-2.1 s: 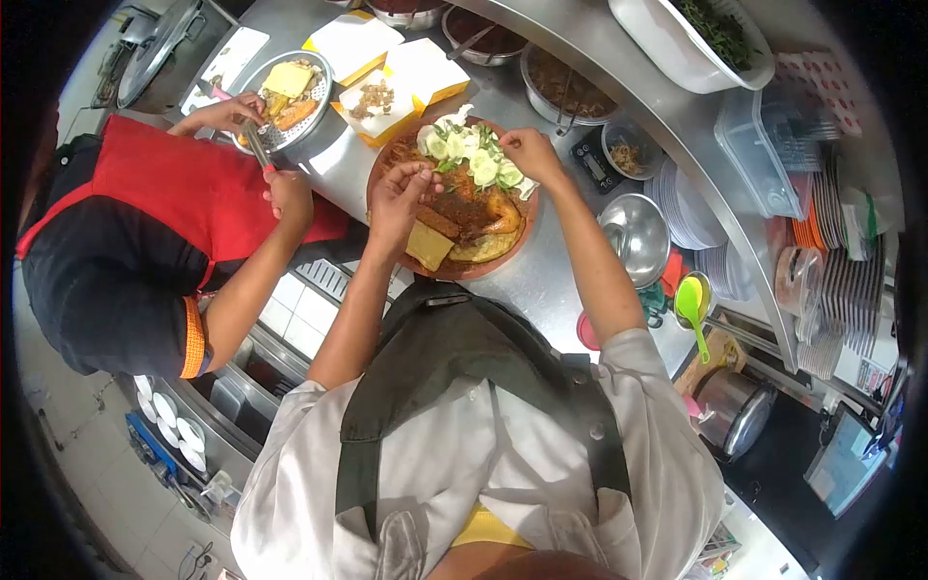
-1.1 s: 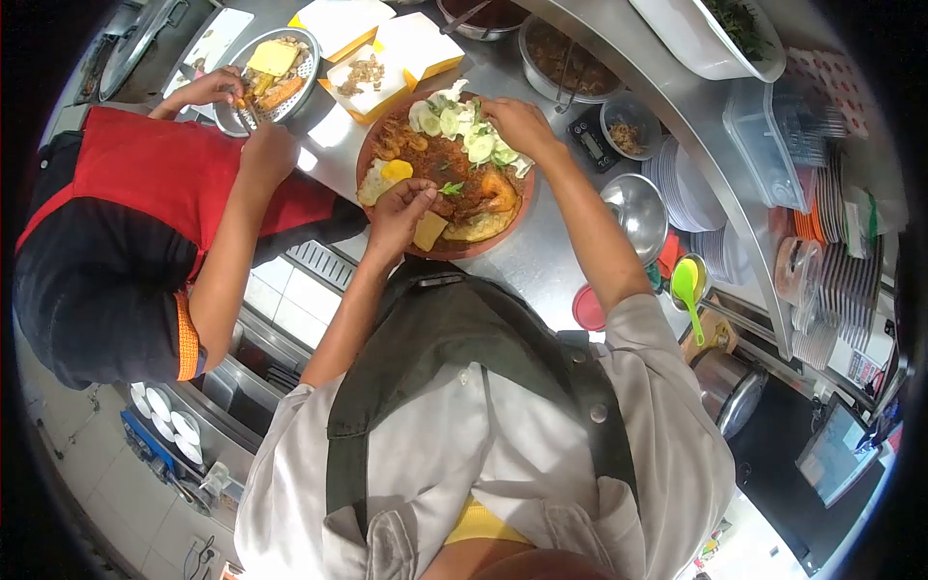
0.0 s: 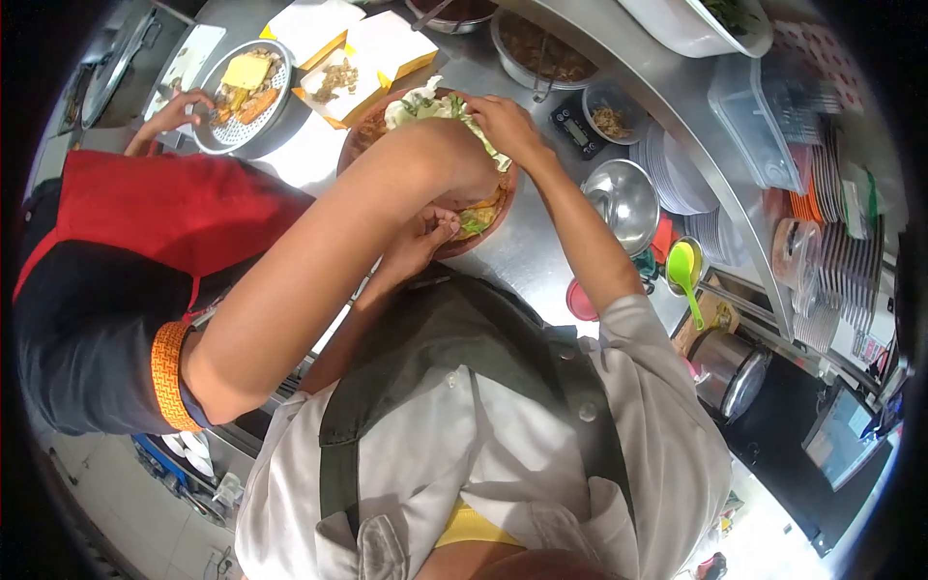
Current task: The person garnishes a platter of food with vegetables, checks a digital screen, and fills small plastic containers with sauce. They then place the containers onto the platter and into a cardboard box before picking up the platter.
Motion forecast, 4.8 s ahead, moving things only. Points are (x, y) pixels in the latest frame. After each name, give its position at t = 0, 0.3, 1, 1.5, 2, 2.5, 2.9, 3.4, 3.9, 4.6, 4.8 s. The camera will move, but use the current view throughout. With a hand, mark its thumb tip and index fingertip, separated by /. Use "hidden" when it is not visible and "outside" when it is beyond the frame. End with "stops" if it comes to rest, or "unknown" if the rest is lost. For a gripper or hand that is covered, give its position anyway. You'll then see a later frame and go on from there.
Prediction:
green herb sprig: (471, 225) (469, 230) (466, 239) (463, 237) (461, 233) (459, 233) (459, 225) (466, 215) (486, 178) (506, 138) (462, 110)
left hand: (455, 224)/(456, 224) (453, 228)/(453, 229) (448, 238)/(445, 238) (446, 236)/(446, 236) (445, 234)/(443, 233) (443, 231)/(444, 231) (440, 222)/(443, 221) (450, 214)/(450, 210) (481, 181)/(482, 173) (404, 282)/(404, 288) (440, 265)/(438, 263)
right hand: (475, 116)/(469, 108) (474, 114)/(462, 110) (471, 115)/(467, 110) (473, 118)/(469, 112) (483, 131)/(482, 128) (481, 146)/(485, 142) (485, 127)/(474, 115) (485, 131)/(475, 122) (494, 174)/(488, 170) (513, 135)/(513, 127) (469, 102)/(467, 95)

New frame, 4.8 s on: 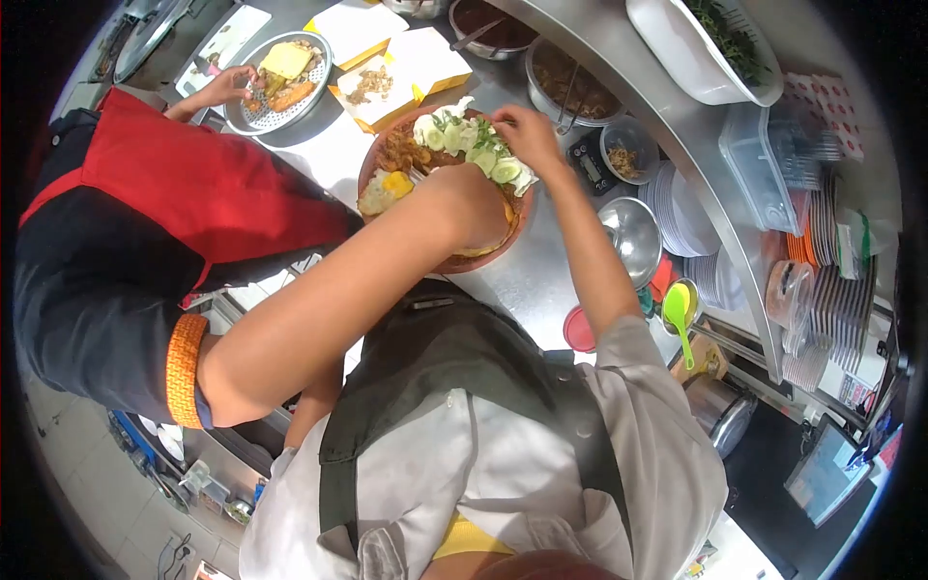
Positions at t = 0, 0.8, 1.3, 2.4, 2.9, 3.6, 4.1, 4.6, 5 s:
handful of brown fried topping: (624, 161) (624, 161) (624, 161) (624, 161) (623, 164) (494, 209) (462, 207) (455, 201) (449, 199)
left hand: (453, 273)/(451, 273) (423, 286)/(422, 286) (539, 348)/(544, 337) (372, 342)/(374, 338) (373, 327)/(373, 323) (371, 330)/(371, 322) (375, 344)/(376, 335) (375, 329)/(374, 322) (371, 333)/(371, 330)
right hand: (498, 125)/(497, 119) (526, 162)/(520, 137) (560, 354)/(558, 347) (623, 152)/(633, 137) (622, 146)/(624, 138) (493, 218)/(496, 192) (474, 213)/(463, 206) (470, 186)/(461, 181) (473, 215)/(461, 214)

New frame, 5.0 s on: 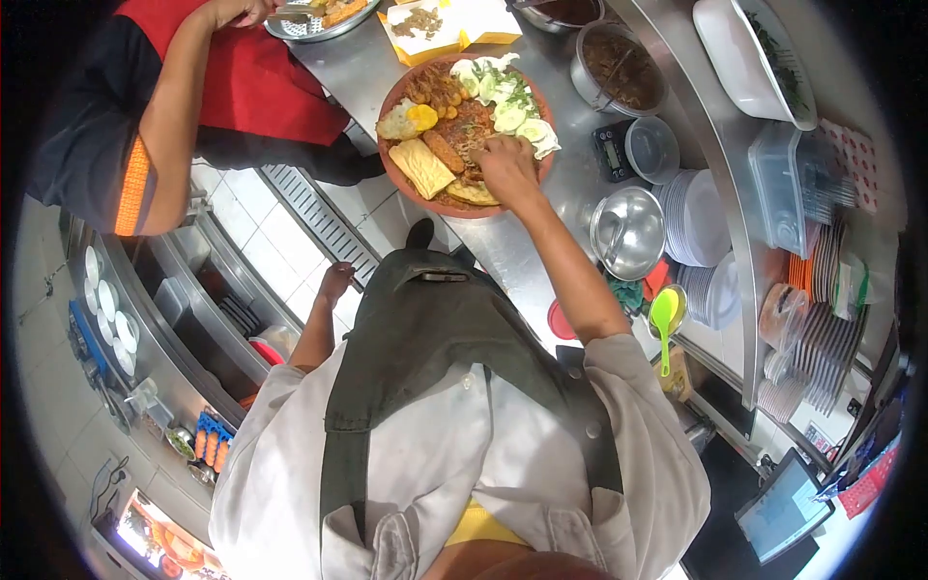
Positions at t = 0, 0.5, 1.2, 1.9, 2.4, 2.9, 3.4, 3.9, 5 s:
round red plastic lid: (563, 319) (563, 319) (563, 319) (563, 319) (572, 310) (557, 264) stops
left hand: (352, 269)/(353, 266) (371, 253)/(372, 250) (354, 245)/(356, 242) (370, 246)/(372, 245) (557, 305)/(549, 294) (566, 275)/(568, 243) (702, 387)/(696, 399) (678, 438)/(666, 425) (635, 344)/(632, 330)
right hand: (492, 162)/(480, 159) (492, 297)/(479, 289) (499, 141)/(499, 139) (482, 305)/(480, 295) (562, 332)/(578, 320) (689, 386)/(695, 380) (702, 449)/(717, 437) (653, 433)/(631, 422) (775, 549)/(769, 565)

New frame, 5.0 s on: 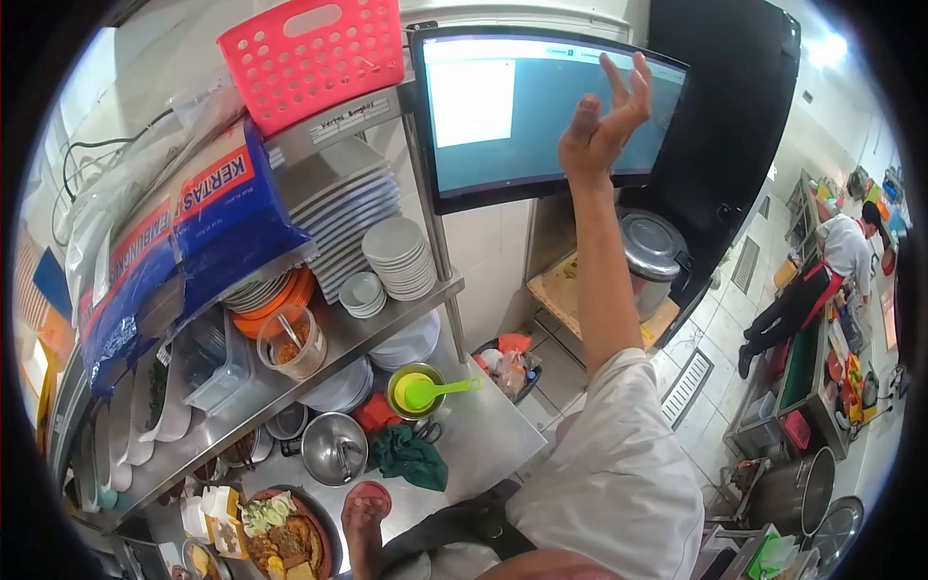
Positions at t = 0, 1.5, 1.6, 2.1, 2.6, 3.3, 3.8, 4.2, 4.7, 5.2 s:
left hand: (356, 498)/(363, 486) (444, 449)/(449, 445) (450, 449)/(452, 440) (420, 432)/(434, 433) (421, 435)/(433, 436) (375, 461)/(385, 451) (346, 565)/(348, 556) (291, 562)/(297, 550) (305, 551)/(308, 539) (314, 555)/(314, 543)
right hand: (590, 102)/(635, 78) (450, 479)/(452, 473) (445, 481)/(447, 474) (608, 211)/(599, 207) (507, 352)/(498, 349) (456, 481)/(435, 458) (175, 389)/(164, 379) (187, 383)/(167, 369) (210, 348)/(190, 337) (204, 343)/(187, 332)

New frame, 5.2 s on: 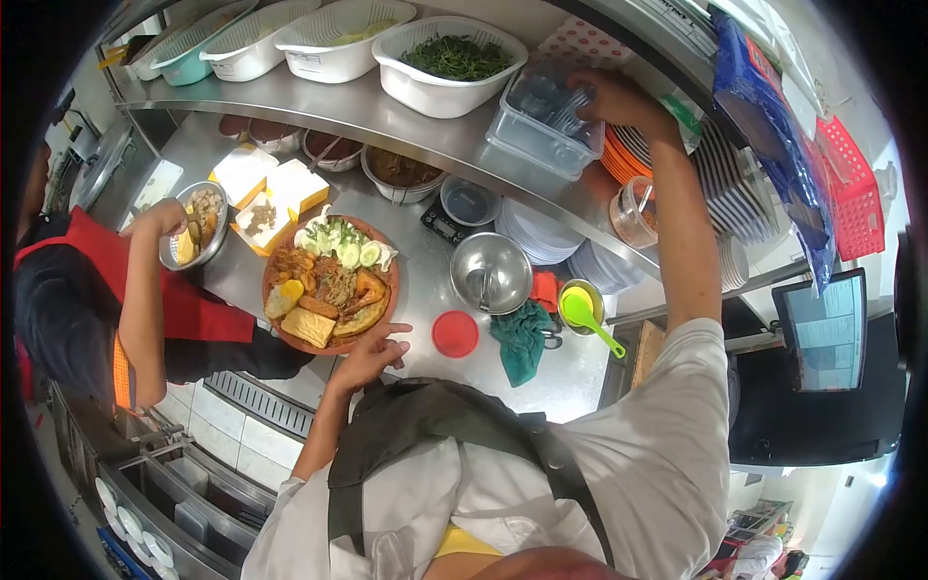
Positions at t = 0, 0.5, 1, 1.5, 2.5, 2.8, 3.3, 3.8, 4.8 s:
nested clear plastic sauce cups: hidden hidden (572, 105) (460, 311) (443, 298) (410, 298) (429, 307) (457, 298) (482, 333)
clear plastic sauce cup: hidden hidden hidden (477, 305) (648, 210) (454, 321) (636, 119) hidden hidden
left hand: (407, 347)/(410, 333) (415, 353)/(418, 338) (416, 360)/(420, 345) (473, 336)/(457, 281) (444, 315)/(426, 280) (418, 313)/(395, 279) (435, 327)/(419, 292) (463, 324)/(442, 278) (493, 355)/(471, 318)
right hand: (582, 112)/(572, 83) (577, 107)/(567, 81) (583, 97)/(573, 69) (465, 323)/(460, 291) (654, 221)/(642, 168) (451, 315)/(438, 300) (615, 120)/(632, 92) (505, 263)/(495, 229) (482, 333)/(473, 314)

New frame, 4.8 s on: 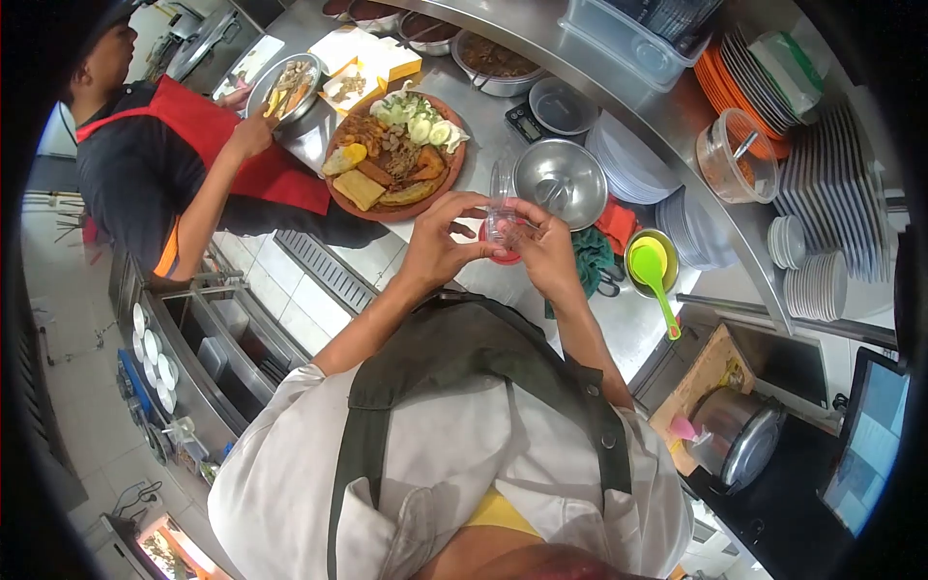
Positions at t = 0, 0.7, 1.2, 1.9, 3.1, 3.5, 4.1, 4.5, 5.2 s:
nested clear plastic sauce cups: (500, 225) (481, 252) (465, 253) (477, 258) (527, 335) (527, 339) (514, 330) stops
left hand: (502, 253)/(490, 203) (475, 244)/(467, 234) (454, 239)/(450, 234) (468, 262)/(460, 249) (544, 322)/(544, 313) (543, 318)/(540, 317) (512, 315)/(508, 309) (503, 302)/(501, 301) (509, 317)/(507, 309)
right hand: (500, 225)/(501, 204) (483, 251)/(484, 228) (451, 276)/(459, 241) (485, 262)/(489, 244) (542, 332)/(553, 324) (547, 331)/(549, 319) (507, 349)/(511, 314) (514, 345)/(511, 317) (504, 326)/(507, 291)

